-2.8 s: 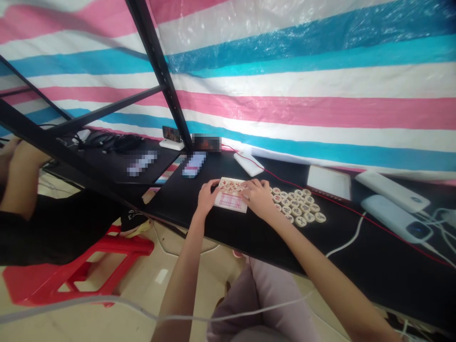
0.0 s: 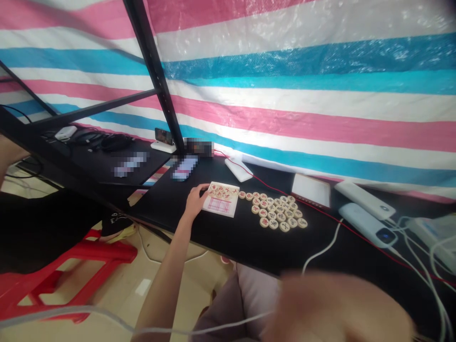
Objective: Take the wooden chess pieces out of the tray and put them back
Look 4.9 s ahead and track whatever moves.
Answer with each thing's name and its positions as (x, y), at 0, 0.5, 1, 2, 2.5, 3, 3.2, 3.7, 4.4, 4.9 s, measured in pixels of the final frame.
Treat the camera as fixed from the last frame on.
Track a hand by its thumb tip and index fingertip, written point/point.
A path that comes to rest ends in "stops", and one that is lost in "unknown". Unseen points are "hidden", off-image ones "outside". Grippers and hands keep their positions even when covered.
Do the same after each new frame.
round wooden chess piece, red character: (264, 222) (250, 218) (240, 194) (235, 197) (230, 196) (234, 196) (234, 196) (234, 196) hidden hidden
round wooden chess piece, red character: (256, 209) hidden hidden hidden hidden hidden (262, 213) (248, 229) (212, 202) (211, 197)

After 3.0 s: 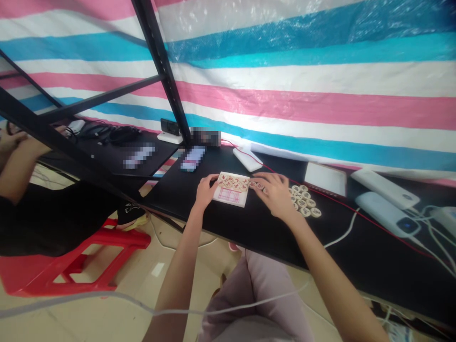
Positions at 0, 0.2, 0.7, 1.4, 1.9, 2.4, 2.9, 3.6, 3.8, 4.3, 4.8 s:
round wooden chess piece, red character: hidden (273, 203) (259, 218) (222, 192) (220, 187) (220, 187) (220, 187) (220, 187) (220, 187) (220, 187) hidden
round wooden chess piece, red character: (274, 203) (274, 203) (274, 203) (274, 203) hidden hidden hidden hidden (274, 204) (251, 222) (226, 192)
right hand: (256, 189)/(251, 183) (273, 210)/(268, 204) (260, 220)/(254, 213) (223, 195)/(223, 195) (242, 189)/(240, 189) (244, 192)/(240, 189) (242, 192)/(239, 188) (272, 213)/(265, 207) (276, 216)/(268, 205) (254, 223)/(248, 225) (226, 192)/(228, 195)

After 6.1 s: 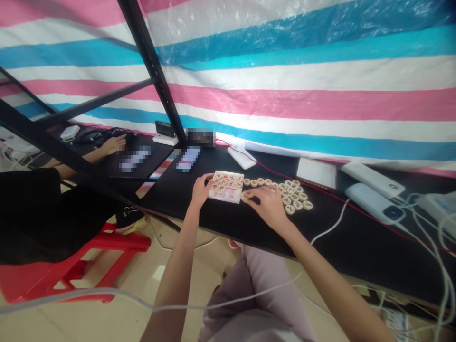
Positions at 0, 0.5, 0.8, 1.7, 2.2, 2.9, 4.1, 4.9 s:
round wooden chess piece, red character: (244, 197) (231, 190) (228, 188) (228, 188) hidden hidden hidden hidden
round wooden chess piece, red character: (254, 182) hidden hidden (248, 192) (237, 190) (236, 190) hidden hidden
round wooden chess piece, red character: (261, 181) (261, 181) (261, 181) (261, 181) (261, 181) (260, 180) (213, 192) (214, 193)
right hand: (245, 196)/(246, 199) (232, 190)/(232, 194) (250, 185)/(247, 185) (249, 193)/(250, 193) (237, 190)/(239, 193) (259, 186)/(256, 177) (216, 192)/(217, 197) (240, 192)/(239, 191)

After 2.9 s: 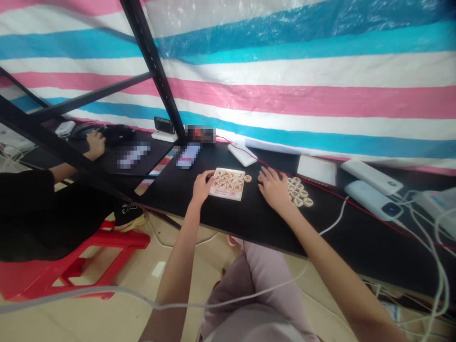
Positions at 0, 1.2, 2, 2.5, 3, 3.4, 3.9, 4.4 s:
round wooden chess piece, red character: (261, 178) (214, 190) (215, 190) (215, 190) (215, 190) hidden hidden hidden
round wooden chess piece, red character: (270, 187) (270, 187) hidden hidden (262, 192) (242, 189) (223, 192) (220, 191)
right hand: (261, 184)/(257, 175) (217, 189)/(218, 194) (242, 189)/(241, 188) (246, 187)/(243, 183) (267, 200)/(258, 192) (238, 190)/(239, 189) (225, 198)/(222, 194) (246, 182)/(243, 176)

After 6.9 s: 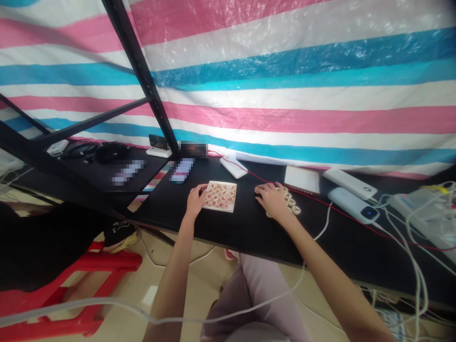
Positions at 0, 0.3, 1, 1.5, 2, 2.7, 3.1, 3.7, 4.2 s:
round wooden chess piece, red character: (258, 190) (252, 196) (233, 205) (230, 205) (246, 218) stops
round wooden chess piece, black character: (271, 213) (271, 213) (271, 213) (271, 213) (270, 213) (254, 199) (228, 189) (226, 193) (226, 193)
round wooden chess piece, black character: hidden hidden hidden hidden hidden hidden (283, 215) (283, 215) (282, 224)
left hand: (205, 190)/(209, 185) (205, 191)/(208, 186) (206, 190)/(209, 185) (206, 191)/(209, 185) (206, 191)/(210, 185) (218, 198)/(219, 193) (218, 199)/(219, 195) stops
right hand: (259, 193)/(256, 190) (254, 195)/(254, 198) (232, 204)/(231, 205) (231, 208)/(228, 208) (266, 212)/(262, 205) (255, 203)/(253, 198) (228, 194)/(224, 193) (233, 195)/(230, 198) (292, 235)/(279, 224)

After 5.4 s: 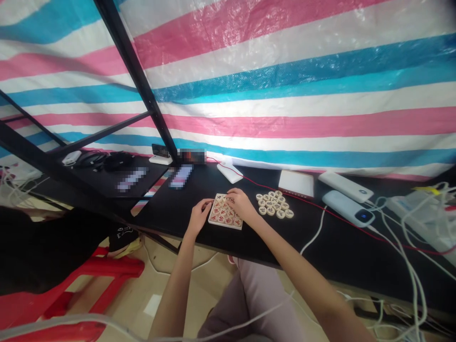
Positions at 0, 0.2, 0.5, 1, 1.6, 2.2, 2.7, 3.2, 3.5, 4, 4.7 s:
round wooden chess piece, black character: (262, 210) (263, 212) (265, 215) (243, 200) (235, 198) stops
round wooden chess piece, black character: hidden hidden hidden hidden (273, 211) (273, 211) (273, 211) (243, 203) stops
round wooden chess piece, black character: hidden hidden hidden hidden hidden hidden (263, 203) (263, 204) (263, 204) (263, 204) (250, 213)
right hand: (227, 200)/(225, 199) (242, 202)/(239, 200) (269, 220)/(262, 214) (244, 201)/(242, 198) (236, 200)/(235, 201) (238, 199)/(233, 195) (276, 223)/(269, 213) (244, 203)/(242, 202) (242, 201)/(241, 202) (262, 204)/(257, 197) (251, 212)/(253, 215)

